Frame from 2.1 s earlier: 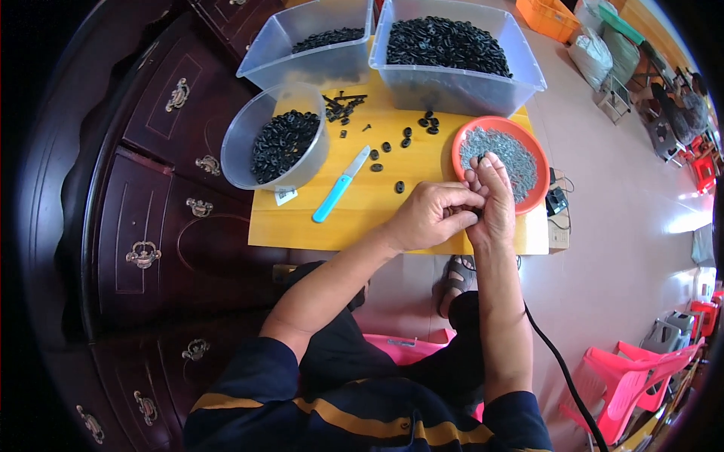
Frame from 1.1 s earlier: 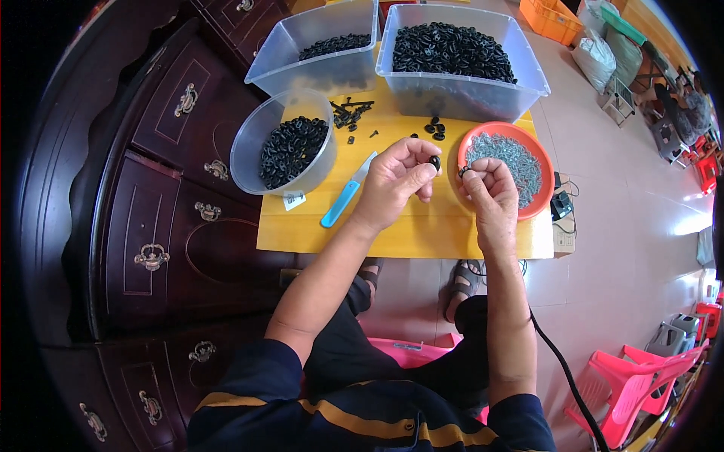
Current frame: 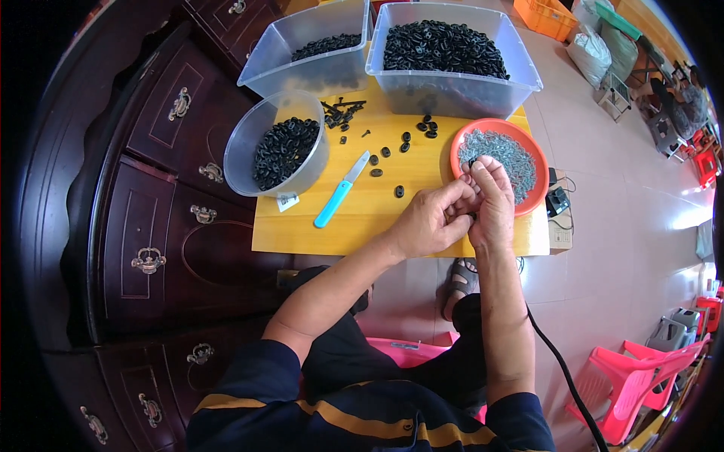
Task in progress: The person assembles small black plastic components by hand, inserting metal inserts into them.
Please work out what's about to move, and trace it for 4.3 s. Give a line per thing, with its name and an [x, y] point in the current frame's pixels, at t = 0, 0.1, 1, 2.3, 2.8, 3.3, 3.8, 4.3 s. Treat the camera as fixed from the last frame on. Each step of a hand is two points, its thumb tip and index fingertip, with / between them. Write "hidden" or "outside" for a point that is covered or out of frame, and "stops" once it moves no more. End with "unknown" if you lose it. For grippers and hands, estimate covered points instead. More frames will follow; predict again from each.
small black plastic clip half: [472, 163] [475, 164] [441, 177] [437, 179] stops
left hand: [470, 216]/[476, 209] [458, 207]/[468, 198] [425, 180]/[431, 159] [430, 187]/[438, 169] [434, 195]/[445, 172] [438, 189]/[440, 165] stops
right hand: [478, 165]/[481, 160] [481, 163]/[483, 160] [447, 177]/[448, 168] [440, 180]/[441, 172] [438, 181]/[432, 183] [448, 175]/[440, 177] stops

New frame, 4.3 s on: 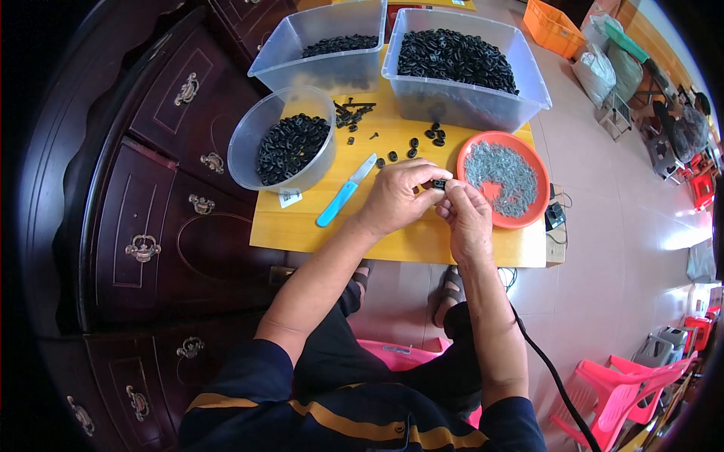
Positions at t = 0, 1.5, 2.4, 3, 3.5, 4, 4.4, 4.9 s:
small black plastic clip half: [441, 184] [402, 202] hidden hidden hidden hidden hidden hidden
small black plastic clip half: [437, 184] [402, 202] hidden hidden hidden hidden hidden hidden
small bunch of assembled black clips: [413, 146] [413, 146] [413, 173] [413, 193] [423, 229] [432, 263] [438, 289] [361, 111]
left hand: [442, 193]/[447, 177] [385, 259]/[379, 216] [449, 165]/[445, 128] [430, 221]/[433, 191] [438, 230]/[444, 209] [437, 288]/[446, 271] [428, 281]/[429, 274] [410, 267]/[406, 263]
right hand: [454, 183]/[444, 183] [452, 193]/[441, 197] [376, 268]/[366, 273] [412, 237]/[382, 241] [420, 238]/[389, 238] [431, 252]/[417, 246] [436, 268]/[426, 266] [355, 80]/[327, 89]

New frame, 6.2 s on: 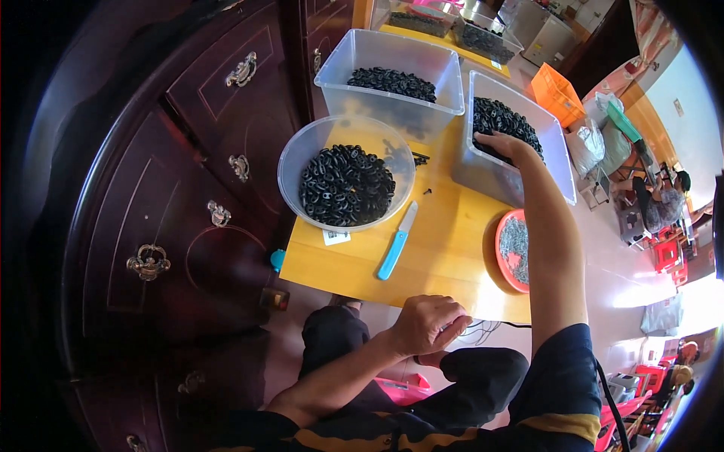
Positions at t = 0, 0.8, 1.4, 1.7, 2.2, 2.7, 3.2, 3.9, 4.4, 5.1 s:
handful of black plastic parts: hidden [526, 129] [511, 215] [474, 249] [473, 257] [478, 265] stops
left hand: [466, 319]/[460, 318] [459, 303]/[451, 306] [455, 284]/[438, 236] [456, 278]/[438, 227] [447, 260]/[450, 221] [444, 246]/[456, 218] [454, 255]/[458, 246] [449, 252]/[453, 244] [454, 261]/[456, 256] [455, 260]/[453, 257]
right hand: [472, 137]/[491, 134] [522, 109]/[518, 119] [512, 179]/[499, 189] [467, 228]/[460, 233] [462, 248]/[468, 237] [478, 260]/[481, 238] [527, 255]/[529, 243] [548, 261]/[549, 249] [546, 261]/[547, 251] [528, 258]/[528, 248]

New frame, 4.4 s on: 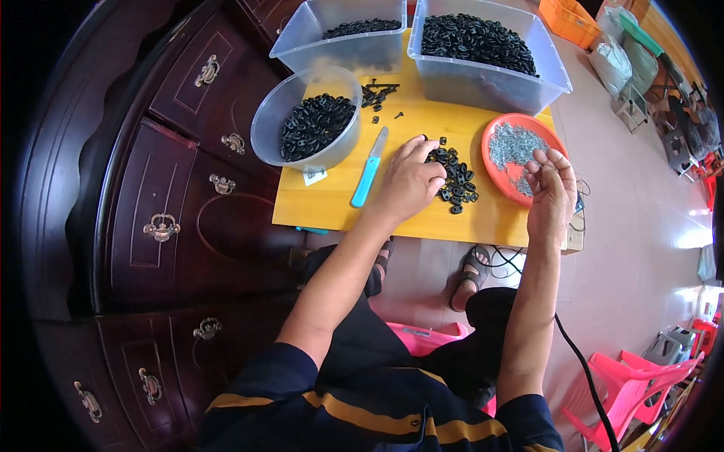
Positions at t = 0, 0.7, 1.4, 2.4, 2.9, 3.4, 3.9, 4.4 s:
small black plastic clip half: hidden hidden [462, 166] [563, 159] [565, 163] [550, 161] [528, 164] [527, 166]
left hand: [441, 180]/[441, 175] [442, 179]/[439, 176] [458, 164]/[461, 170] [507, 168]/[504, 166] [508, 166]/[503, 166] [525, 151]/[521, 151] [523, 157]/[521, 153] [525, 158]/[525, 154]
right hand: [550, 165]/[550, 153] [524, 162]/[520, 150] [463, 171]/[465, 166] [571, 158]/[568, 155] [574, 161]/[571, 159] [555, 165]/[551, 158] [533, 162]/[524, 168] [533, 164]/[527, 168]

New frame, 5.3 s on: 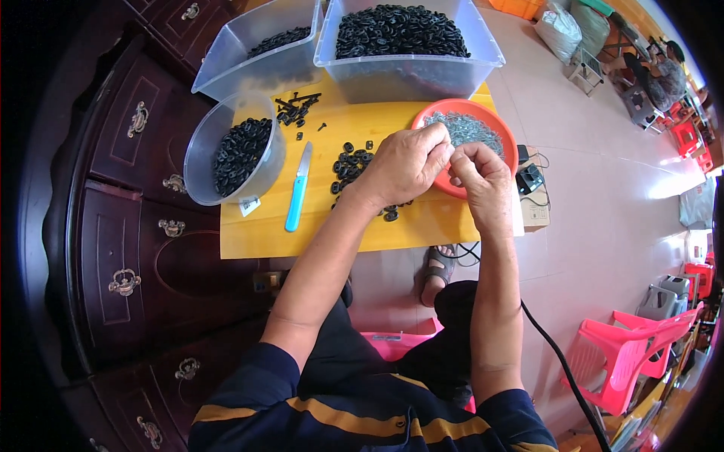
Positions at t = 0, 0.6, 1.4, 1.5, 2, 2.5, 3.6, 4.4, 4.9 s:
small black plastic clip half: [452, 157] [445, 157] [434, 157] [436, 153] [432, 153] [432, 154] [437, 148] [412, 159] [395, 170]
left hand: [447, 147]/[439, 148] [432, 147]/[428, 148] [428, 143]/[427, 148] [427, 142]/[426, 147] [424, 142]/[422, 145] [424, 144]/[420, 146] [356, 214]/[351, 205] [355, 180]/[355, 181] [370, 174]/[373, 162]
right hand: [456, 154]/[453, 159] [464, 165]/[468, 162] [438, 157]/[439, 146] [439, 157]/[442, 145] [435, 159]/[440, 149] [436, 160]/[439, 150] [445, 149]/[445, 142] [417, 162]/[417, 152] [400, 173]/[401, 163]

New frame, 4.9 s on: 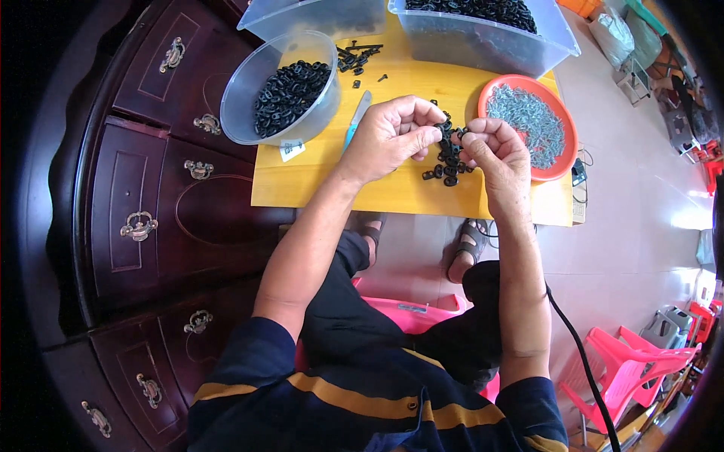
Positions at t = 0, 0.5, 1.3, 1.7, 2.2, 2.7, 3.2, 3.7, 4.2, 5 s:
small black plastic clip half: [463, 133] [466, 129] [471, 128] [480, 126] [466, 131] [458, 134] [457, 136] stops
small black plastic clip half: [438, 128] [455, 131] [451, 134] [444, 124] [435, 112] [445, 124] [448, 133] stops
left hand: [437, 133]/[441, 121] [450, 136]/[452, 127] [440, 135]/[450, 128] [449, 127]/[448, 123] [441, 121]/[438, 106] [444, 136]/[448, 116] [448, 142]/[457, 126] [448, 151]/[458, 135] [448, 146]/[453, 121] [452, 147]/[455, 132]
right hand: [469, 137]/[470, 127] [475, 133]/[472, 126] [478, 132]/[477, 124] [487, 128]/[486, 122] [471, 133]/[472, 125] [465, 137]/[466, 129] [463, 140]/[462, 132] [456, 142]/[451, 140] [463, 133]/[452, 136] [463, 133]/[450, 141]

